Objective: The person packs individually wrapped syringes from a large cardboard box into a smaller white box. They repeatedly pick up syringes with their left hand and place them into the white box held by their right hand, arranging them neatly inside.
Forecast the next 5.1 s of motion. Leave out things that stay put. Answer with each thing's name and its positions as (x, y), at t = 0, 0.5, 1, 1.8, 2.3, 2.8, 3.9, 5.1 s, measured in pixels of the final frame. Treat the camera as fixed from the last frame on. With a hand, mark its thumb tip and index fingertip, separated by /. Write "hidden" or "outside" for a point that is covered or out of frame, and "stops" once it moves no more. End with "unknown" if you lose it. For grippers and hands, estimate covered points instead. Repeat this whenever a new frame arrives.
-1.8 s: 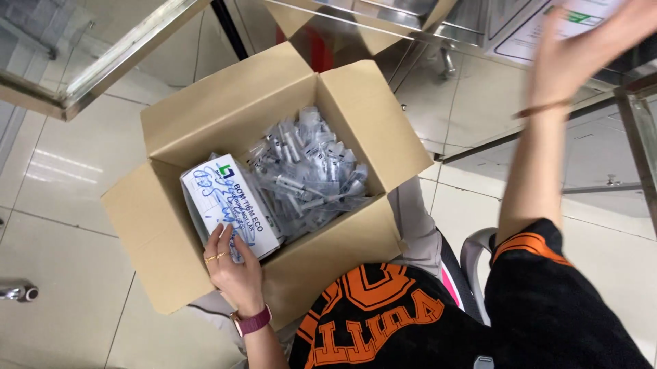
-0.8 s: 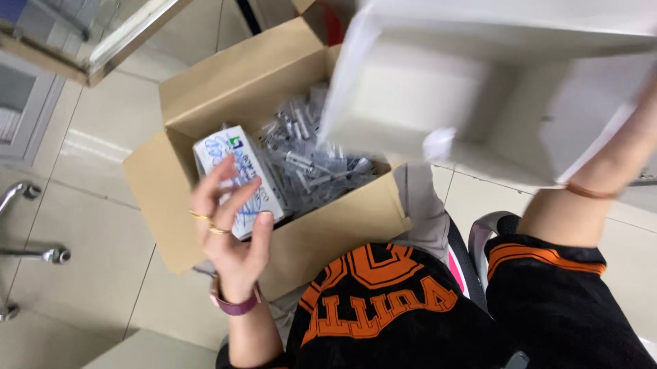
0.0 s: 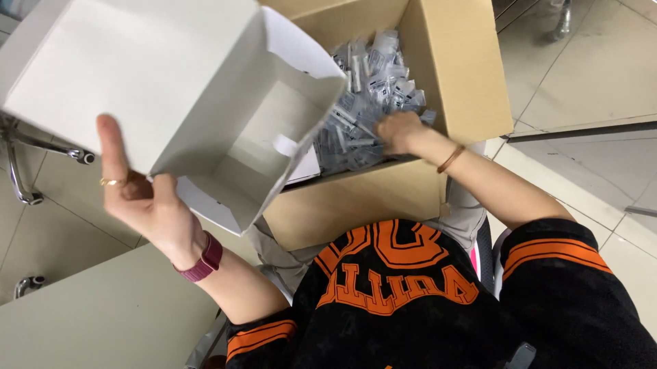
white cardboard box with hinged lid: (210, 113) (242, 117) (254, 117) (199, 112) (219, 113) (225, 115) (233, 106) (222, 86)
wrapped syringe: (357, 123) (393, 46) (285, 135) (262, 136) (275, 142) (270, 168) hidden hidden
small bunch of wrapped syringes: hidden hidden hidden (394, 76) (382, 52) (267, 138) (269, 145) (260, 132)
left hand: (166, 174)/(107, 122) (182, 167)/(142, 105) (182, 162)/(143, 102) (146, 173)/(81, 121) (164, 165)/(110, 108) (166, 168)/(117, 115) (164, 161)/(126, 109) (159, 153)/(123, 109)
right hand: (384, 148)/(390, 139) (481, 56)/(460, 52) (410, 65)/(413, 67) (438, 74)/(425, 72) outside/(450, 5) (294, 124)/(272, 104) (540, 104)/(535, 96) (640, 175)/(634, 156)

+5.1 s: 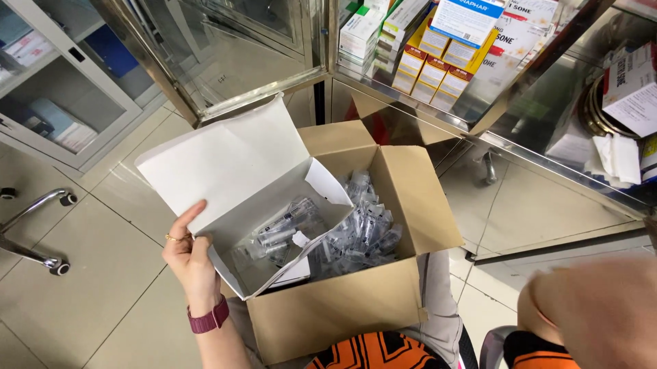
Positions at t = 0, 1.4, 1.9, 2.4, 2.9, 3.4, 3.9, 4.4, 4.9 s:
white cardboard box with hinged lid: (262, 200) (269, 218) (272, 217) (280, 213) (279, 214) (273, 210) stops
wrapped syringe: hidden (382, 185) (293, 255) (296, 250) (293, 252) hidden hidden hidden hidden
wrapped syringe: hidden hidden hidden hidden (373, 187) (289, 221) (292, 222) (289, 224) hidden
wrapped syringe pack: hidden hidden hidden hidden hidden hidden hidden (387, 222) (273, 288)
left hand: (207, 239)/(199, 206) (218, 255)/(217, 224) (220, 256)/(219, 225) (228, 256)/(228, 226) (227, 253)/(227, 224) stops
right hand: (502, 237)/(498, 230) (426, 190)/(416, 187) (374, 208)/(378, 206) (351, 258)/(341, 250) (384, 198)/(385, 197) (317, 248)/(300, 221) (358, 239)/(349, 231) (372, 244)/(369, 241) (319, 255)/(291, 245)

